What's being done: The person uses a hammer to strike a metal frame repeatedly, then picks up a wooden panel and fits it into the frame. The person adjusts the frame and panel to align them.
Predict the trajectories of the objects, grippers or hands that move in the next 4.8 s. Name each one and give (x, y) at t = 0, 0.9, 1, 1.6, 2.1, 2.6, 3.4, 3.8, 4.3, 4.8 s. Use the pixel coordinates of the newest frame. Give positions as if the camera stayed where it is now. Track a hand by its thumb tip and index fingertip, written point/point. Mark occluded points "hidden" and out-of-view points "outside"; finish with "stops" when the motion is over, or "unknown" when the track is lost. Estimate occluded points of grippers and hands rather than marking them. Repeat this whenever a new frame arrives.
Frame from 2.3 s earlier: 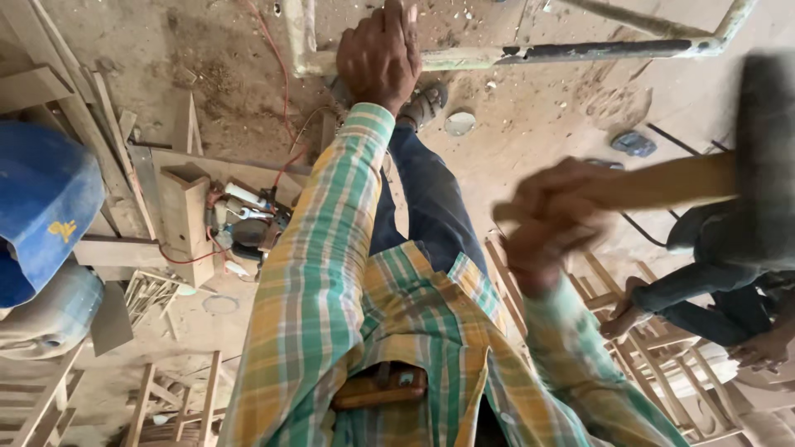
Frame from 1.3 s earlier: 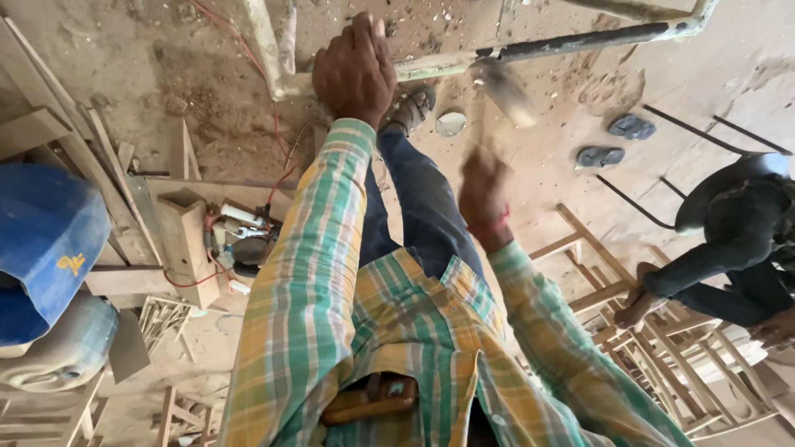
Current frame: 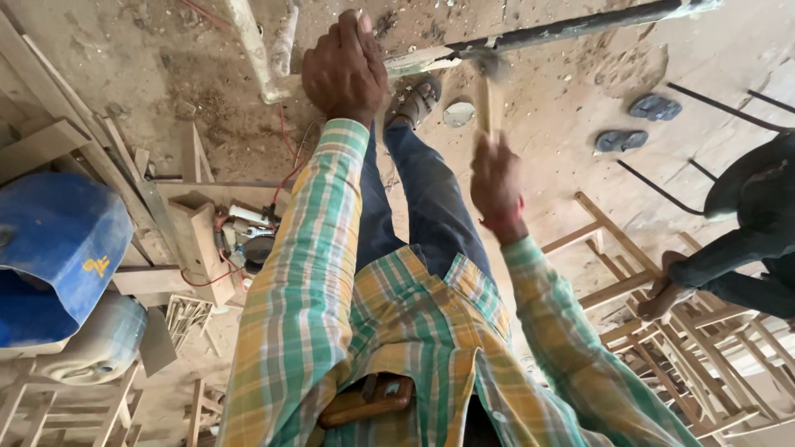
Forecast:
wooden-handled hammer: (491, 104) (516, 100) (542, 110) (466, 119) (441, 115) (465, 108) (495, 85) (487, 86) (516, 100) (426, 109)
metal frame with chipped white paint: (497, 43) (500, 54) (493, 56) (487, 58) (467, 59) (482, 56) (474, 56) (461, 53) (452, 41) (438, 55)
left hand: (363, 23)/(355, 16) (358, 33)/(351, 32) (358, 36)/(351, 35) (352, 38)/(348, 34) (353, 38)/(344, 33) (355, 40)/(342, 23) (354, 35)/(342, 18) (345, 31)/(334, 19) (334, 19)/(321, 10) (335, 50)/(325, 22)
right hand: (503, 148)/(495, 150) (510, 144)/(495, 163) (520, 142)/(502, 162) (466, 149)/(463, 163) (447, 161)/(440, 175) (457, 156)/(445, 171) (489, 136)/(474, 159) (484, 143)/(475, 159) (483, 138)/(474, 148) (434, 161)/(435, 164)

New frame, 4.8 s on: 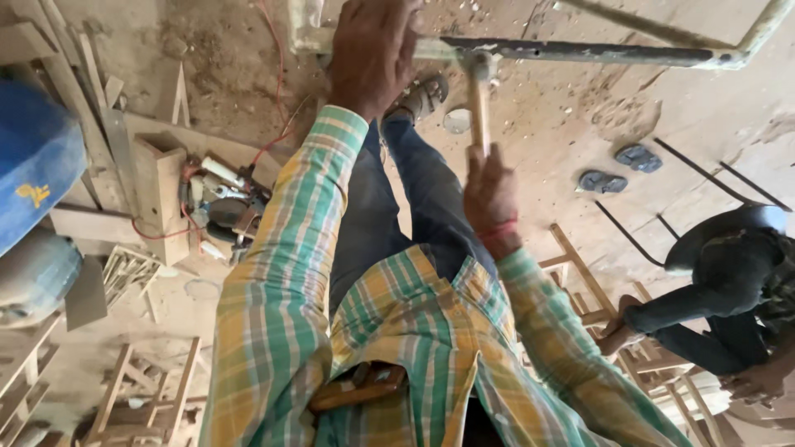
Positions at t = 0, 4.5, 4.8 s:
wooden-handled hammer: (479, 106) (605, 160) (491, 101)
metal frame with chipped white paint: (522, 50) hidden outside
right hand: (478, 160)/(474, 163) (550, 149)/(540, 140) (498, 124)/(495, 123)

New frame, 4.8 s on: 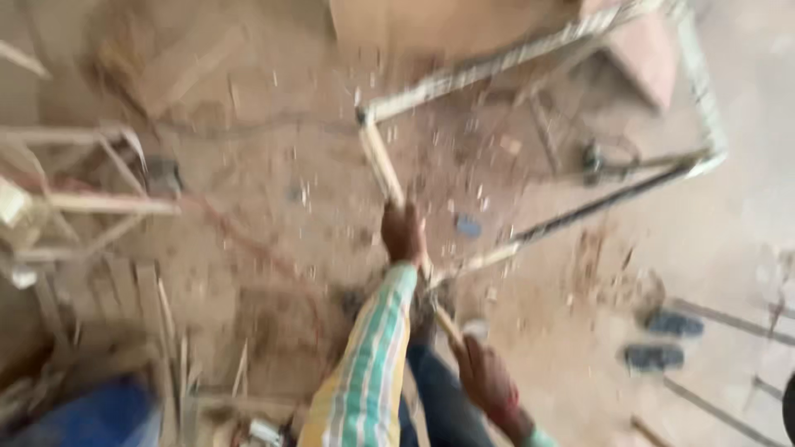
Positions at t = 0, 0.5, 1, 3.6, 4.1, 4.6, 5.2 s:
wooden-handled hammer: (450, 329) (455, 313) (459, 299) (489, 322) (467, 297) (468, 299) (537, 302)
metal frame with chipped white paint: (547, 227) (567, 218) (565, 217) hidden (524, 226) stops
right hand: (460, 345)/(460, 344) (457, 326)/(457, 312) (470, 317)/(476, 313) (478, 332)/(477, 331) (474, 325)/(480, 317) (477, 325)/(482, 319) (534, 352)/(529, 331)

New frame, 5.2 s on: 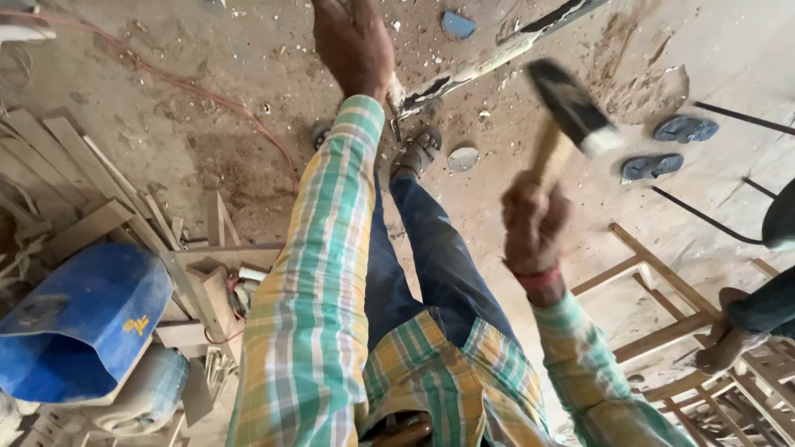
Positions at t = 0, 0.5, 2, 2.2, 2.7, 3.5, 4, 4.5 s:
wooden-handled hammer: (553, 149) (547, 120) (550, 83) (724, 112) (649, 110) (533, 134) (515, 153) (539, 131)
metal frame with chipped white paint: (547, 22) (550, 19) (567, 14) (557, 18) (544, 25) (520, 41) (510, 46) (507, 45)
left hand: outside outside outside outside outside outside (483, 78)/(457, 55) (476, 63)/(459, 57)
right hand: (540, 213)/(535, 185) (538, 169)/(526, 178) (553, 139)/(545, 146) (659, 186)/(620, 177) (614, 172)/(585, 174) (519, 160)/(515, 166) (508, 184)/(499, 196) (536, 145)/(528, 141)

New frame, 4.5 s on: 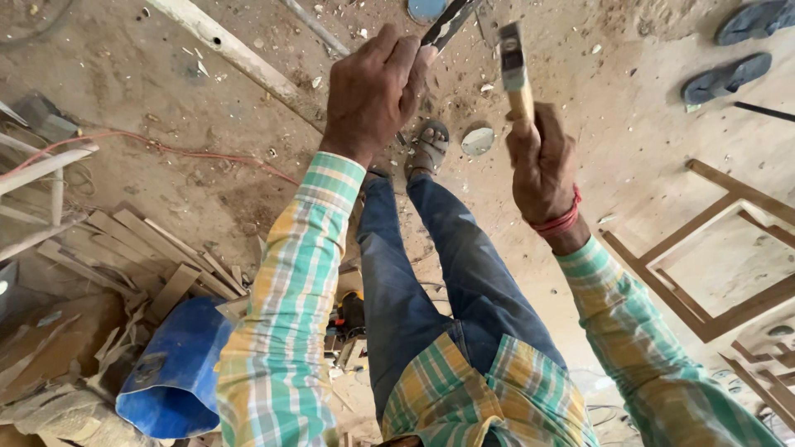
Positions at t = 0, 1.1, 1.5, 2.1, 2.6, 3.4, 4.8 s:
wooden-handled hammer: (522, 102) (451, 98) (463, 87) (550, 50) (492, 61) (583, 10) hidden
metal frame with chipped white paint: (455, 17) (468, 9) (473, 7) (459, 24) (476, 8) outside outside
left hand: (425, 50)/(408, 49) (307, 67)/(314, 38) (312, 67)/(320, 42) (315, 60)/(324, 38) (319, 59)/(330, 40) (323, 72)/(329, 50) (317, 70)/(329, 49)
right hand: (522, 119)/(514, 116) (468, 97)/(475, 82) (479, 94)/(487, 81) (515, 86)/(513, 71) (494, 108)/(506, 64) (586, 27)/(557, 33) outside

